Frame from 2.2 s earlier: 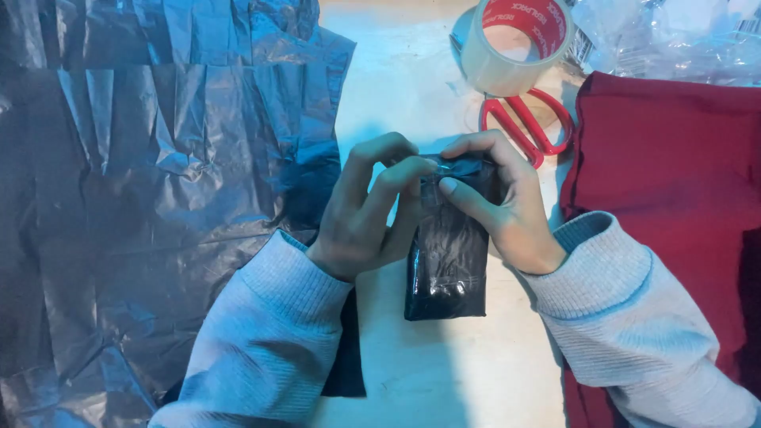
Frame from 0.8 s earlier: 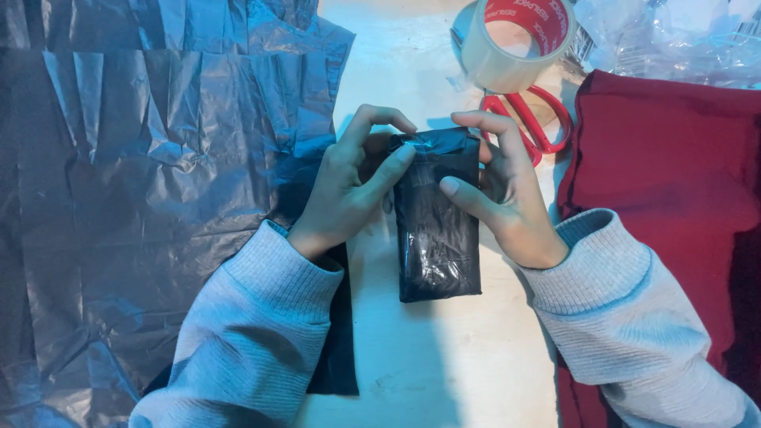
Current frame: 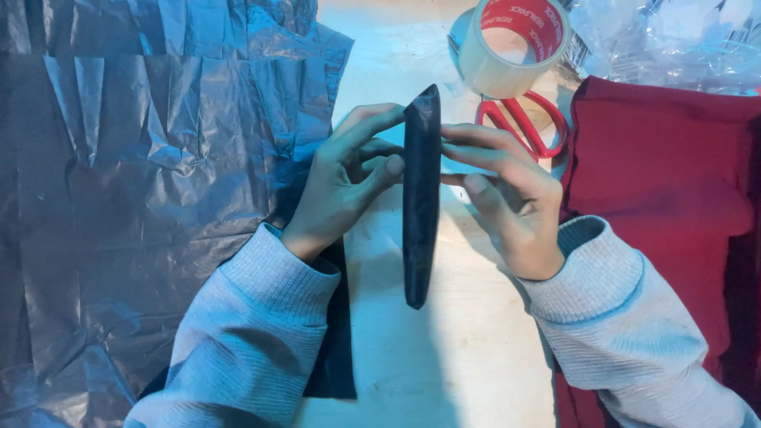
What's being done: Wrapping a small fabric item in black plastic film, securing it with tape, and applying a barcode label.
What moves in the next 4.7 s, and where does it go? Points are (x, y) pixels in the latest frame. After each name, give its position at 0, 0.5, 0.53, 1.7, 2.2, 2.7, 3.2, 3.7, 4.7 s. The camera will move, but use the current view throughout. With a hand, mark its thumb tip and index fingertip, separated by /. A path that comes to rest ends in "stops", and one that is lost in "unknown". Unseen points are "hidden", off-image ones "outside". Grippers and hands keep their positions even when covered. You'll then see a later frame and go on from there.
small black plastic-wrapped package: (421, 196) (413, 204) (418, 204) (430, 237) (432, 228) (434, 225) (432, 203) (433, 183) (429, 157)
left hand: (398, 162)/(406, 109) (406, 170)/(434, 126) (402, 162)/(428, 122) (389, 148)/(387, 160) (400, 147)/(386, 145) (416, 169)/(396, 115) (419, 173)/(383, 90) (423, 179)/(369, 79) (424, 184)/(371, 80)
right hand: (468, 177)/(447, 152) (446, 192)/(449, 143) (449, 188)/(452, 141) (477, 151)/(473, 152) (477, 146)/(479, 132) (450, 168)/(474, 128) (437, 185)/(481, 101) (441, 184)/(493, 96) (442, 187)/(474, 112)

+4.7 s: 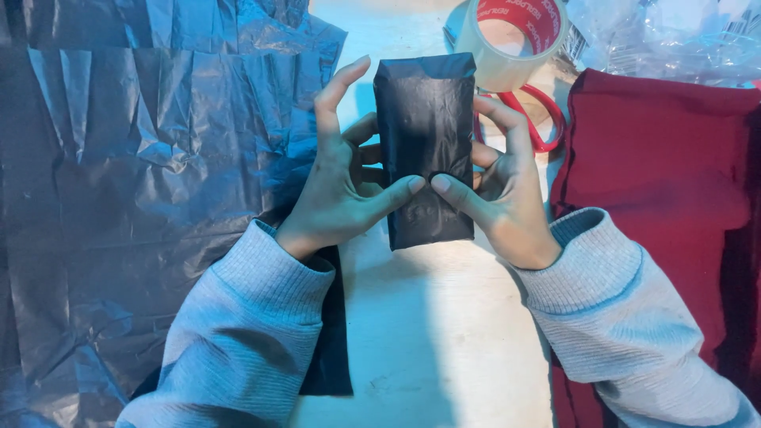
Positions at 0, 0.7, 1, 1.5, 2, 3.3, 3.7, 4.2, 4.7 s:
small black plastic-wrapped package: (427, 151) (401, 151) (402, 159) (428, 203) (428, 215) (410, 230) (411, 229) (412, 234) (415, 243)
left hand: (422, 178)/(367, 71) (398, 201)/(424, 165) (403, 180)/(429, 139) (414, 176)/(425, 165) (391, 161)/(398, 166) (414, 166)/(429, 134) (412, 167)/(422, 129) (424, 184)/(427, 143) (432, 199)/(436, 142)
right hand: (440, 181)/(472, 105) (498, 173)/(455, 150) (443, 179)/(438, 132) (456, 166)/(443, 151) (481, 146)/(450, 146) (441, 175)/(442, 145) (438, 175)/(441, 147) (448, 168)/(442, 149) (449, 167)/(443, 137)

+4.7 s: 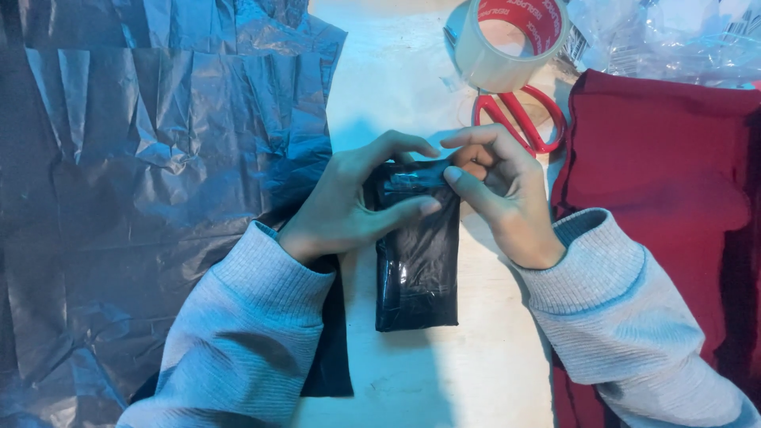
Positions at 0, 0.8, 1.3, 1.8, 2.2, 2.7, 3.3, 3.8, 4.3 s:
small black plastic-wrapped package: (417, 244) (427, 222) (426, 216) (434, 262) (439, 281) stops
clear tape roll with red core: (511, 38) (511, 38) (511, 38) (510, 44) (451, 95) (441, 146) (441, 162) (443, 164) (447, 165)
left hand: (436, 201)/(440, 144) (389, 148)/(413, 128) (405, 145)/(412, 132) (422, 170)/(423, 162) (426, 180)/(371, 86) (433, 169)/(409, 99) (370, 123)/(353, 91) (358, 147)/(338, 124) (462, 201)/(430, 62)
right hand: (451, 168)/(446, 138) (453, 159)/(453, 145) (468, 144)/(473, 110) (524, 99)/(501, 61) (457, 148)/(489, 122) (451, 157)/(462, 142) (449, 163)/(470, 160) (452, 162)/(468, 158) (465, 153)/(480, 144)

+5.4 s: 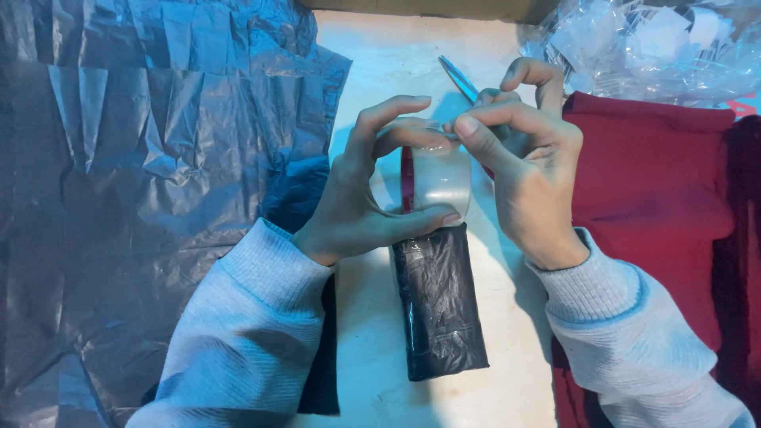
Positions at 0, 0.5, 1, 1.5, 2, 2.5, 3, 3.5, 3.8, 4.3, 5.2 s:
left hand: (450, 221)/(420, 108) (457, 232)/(451, 135) (450, 225)/(424, 101) (454, 224)/(452, 141) (454, 226)/(456, 149) (456, 227)/(455, 143) (456, 226)/(459, 149) (455, 231)/(458, 156) (454, 227)/(453, 146) (459, 230)/(450, 138) (459, 231)/(452, 145)
right hand: (460, 119)/(460, 127) (474, 96)/(475, 100) (466, 107)/(467, 102) (463, 153)/(469, 152) (464, 125)/(468, 126) (463, 119)/(464, 126) (457, 119)/(458, 130) (459, 117)/(460, 130) (456, 120)/(456, 136) (458, 117)/(461, 126) (503, 118)/(509, 88)

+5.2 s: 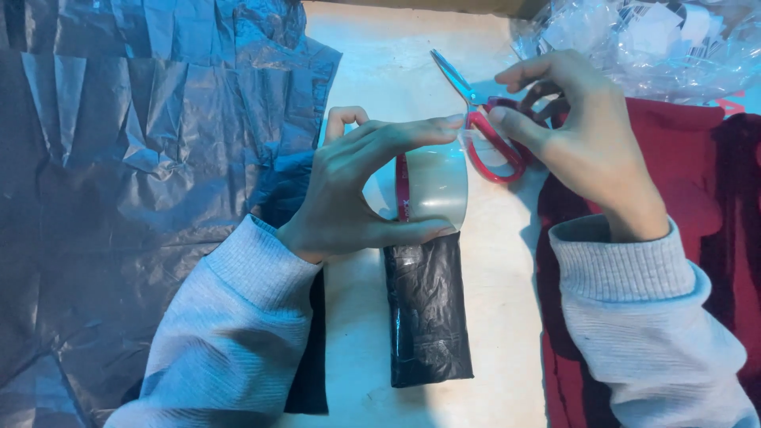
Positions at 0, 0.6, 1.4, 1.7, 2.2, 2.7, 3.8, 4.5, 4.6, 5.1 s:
red-handled scissors: (482, 109) (482, 109) (482, 109) (482, 109) (482, 109) (504, 83) (546, 142) (514, 152) stops
left hand: (451, 229)/(444, 141) (453, 229)/(447, 138) (456, 227)/(452, 149) (454, 226)/(450, 142) (454, 229)/(446, 127) (452, 230)/(444, 124) stops
right hand: (496, 114)/(502, 84) (477, 130)/(484, 101) (471, 112)/(477, 125) (472, 112)/(479, 120) (485, 107)/(490, 88) (520, 120)/(509, 59) (554, 217)/(509, 143) (523, 214)/(482, 150) (525, 208)/(486, 144) (535, 202)/(497, 159)

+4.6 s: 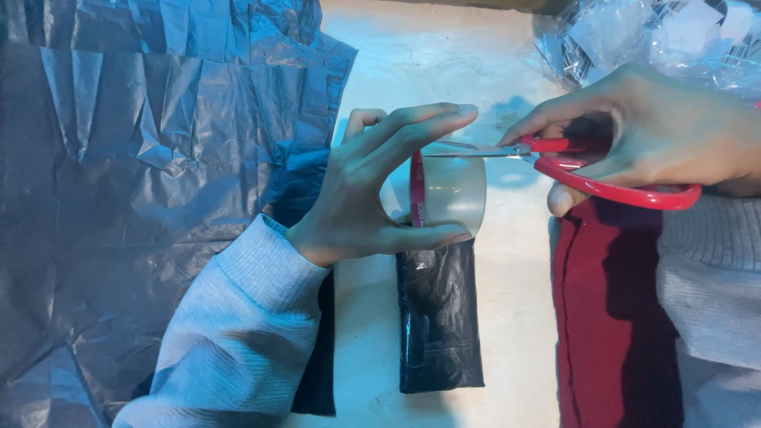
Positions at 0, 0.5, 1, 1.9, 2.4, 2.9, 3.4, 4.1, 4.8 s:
small black plastic-wrapped package: (439, 309) (439, 309) (439, 309) (439, 309) (439, 309) (439, 309) (439, 309) (424, 227) (424, 223)
clear tape roll with red core: (448, 191) (447, 192) (447, 189) (429, 155) (493, 54) (495, 38) stops
red-handled scissors: (537, 152) (542, 153) (556, 147) (469, 141) stops
small strip of clear tape: hidden (449, 130) (448, 87) (381, 44) (440, 96) (493, 181) (466, 144) (419, 83) (448, 142)
left hand: (467, 238)/(462, 124) (465, 240)/(460, 125) (466, 235)/(441, 92) (458, 211)/(388, 63) (420, 141)/(445, 98) (443, 162)/(492, 182) (356, 143)/(391, 127) (395, 153)/(400, 86) (437, 190)/(432, 117)
right hand: (547, 213)/(507, 144) (557, 207)/(518, 160) (564, 178)/(533, 149) (454, 194)/(455, 178) (486, 75)/(485, 33) (502, 159)/(512, 186) (449, 243)/(418, 170) (439, 213)/(435, 78) (455, 128)/(463, 166)

